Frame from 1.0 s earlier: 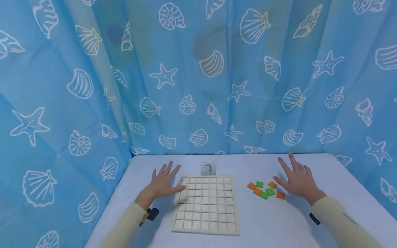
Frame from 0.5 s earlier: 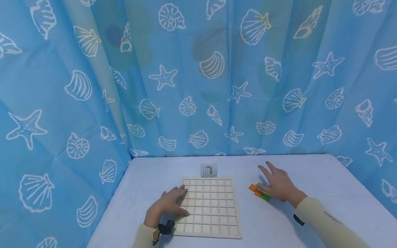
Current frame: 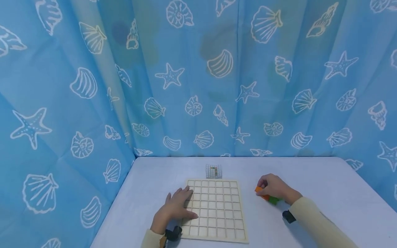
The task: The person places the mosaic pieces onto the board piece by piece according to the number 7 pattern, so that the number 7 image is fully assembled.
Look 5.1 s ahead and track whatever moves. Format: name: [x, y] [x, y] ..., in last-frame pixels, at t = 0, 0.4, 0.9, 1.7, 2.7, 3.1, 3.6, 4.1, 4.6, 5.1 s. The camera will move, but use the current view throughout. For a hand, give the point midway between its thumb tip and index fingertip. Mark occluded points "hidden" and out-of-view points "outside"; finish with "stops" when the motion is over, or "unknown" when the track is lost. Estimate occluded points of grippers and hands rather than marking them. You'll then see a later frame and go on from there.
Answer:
orange square mosaic tile: [258, 189] [257, 190] [256, 179] [210, 183] [205, 191] stops
right hand: [258, 189] [257, 188] [256, 179] [214, 179] [208, 186] [209, 186] [209, 187] [208, 187] [211, 182] [253, 178]

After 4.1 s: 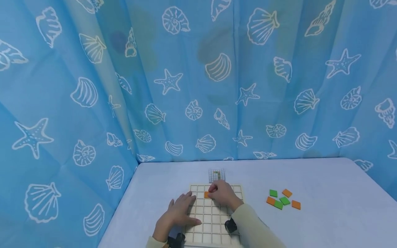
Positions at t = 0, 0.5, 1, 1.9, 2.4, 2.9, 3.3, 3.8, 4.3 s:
green square mosaic tile: [273, 193] [273, 193] [273, 193] [271, 191] [271, 191] [271, 191] [273, 178] [252, 170] [230, 178]
right hand: [211, 191] [213, 187] [256, 182] [270, 189] [270, 189] [271, 190] [271, 179] [253, 172] [231, 177]

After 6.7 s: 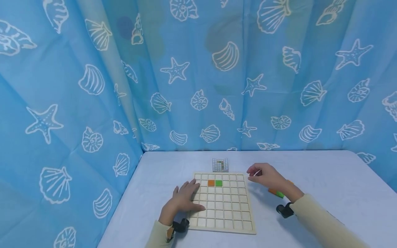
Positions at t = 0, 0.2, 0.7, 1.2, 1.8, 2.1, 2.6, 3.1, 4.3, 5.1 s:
orange square mosaic tile: [272, 191] [272, 191] [272, 189] [272, 189] [268, 182] [256, 172] [230, 177] [226, 183] stops
right hand: [248, 174] [261, 178] [272, 186] [270, 188] [266, 184] [254, 172] [231, 175] [228, 179] [237, 177] [270, 181]

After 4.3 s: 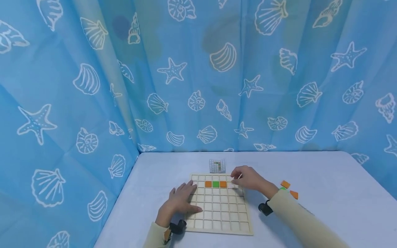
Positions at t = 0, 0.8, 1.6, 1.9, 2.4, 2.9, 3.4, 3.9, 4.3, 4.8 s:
green square mosaic tile: [277, 195] [277, 195] [278, 194] [278, 193] [276, 192] [270, 178] [260, 173] [244, 177] [233, 182] [226, 188]
right hand: [234, 178] [267, 181] [275, 192] [274, 192] [274, 192] [266, 178] [258, 173] [244, 175] [233, 178] [227, 183]

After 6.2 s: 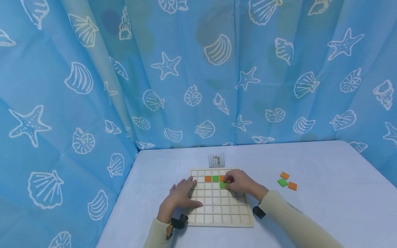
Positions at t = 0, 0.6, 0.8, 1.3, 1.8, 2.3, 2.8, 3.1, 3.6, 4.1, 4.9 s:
orange square mosaic tile: [293, 186] [293, 186] [293, 186] [293, 186] [292, 185] [292, 186] [292, 185] [279, 176] [237, 183] [224, 191] [224, 192]
right hand: [226, 182] [232, 178] [243, 175] [272, 173] [289, 182] [288, 183] [289, 183] [278, 175] [238, 180] [226, 187] [228, 187]

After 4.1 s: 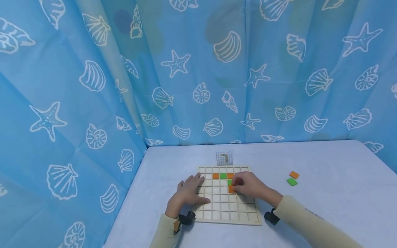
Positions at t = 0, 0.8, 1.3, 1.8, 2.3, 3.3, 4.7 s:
green square mosaic tile: [292, 182] [292, 182] [292, 182] [292, 182] [291, 182] [289, 181] [232, 198]
right hand: [234, 185] [235, 185] [263, 173] [287, 178] [288, 180] [286, 181] [234, 195]

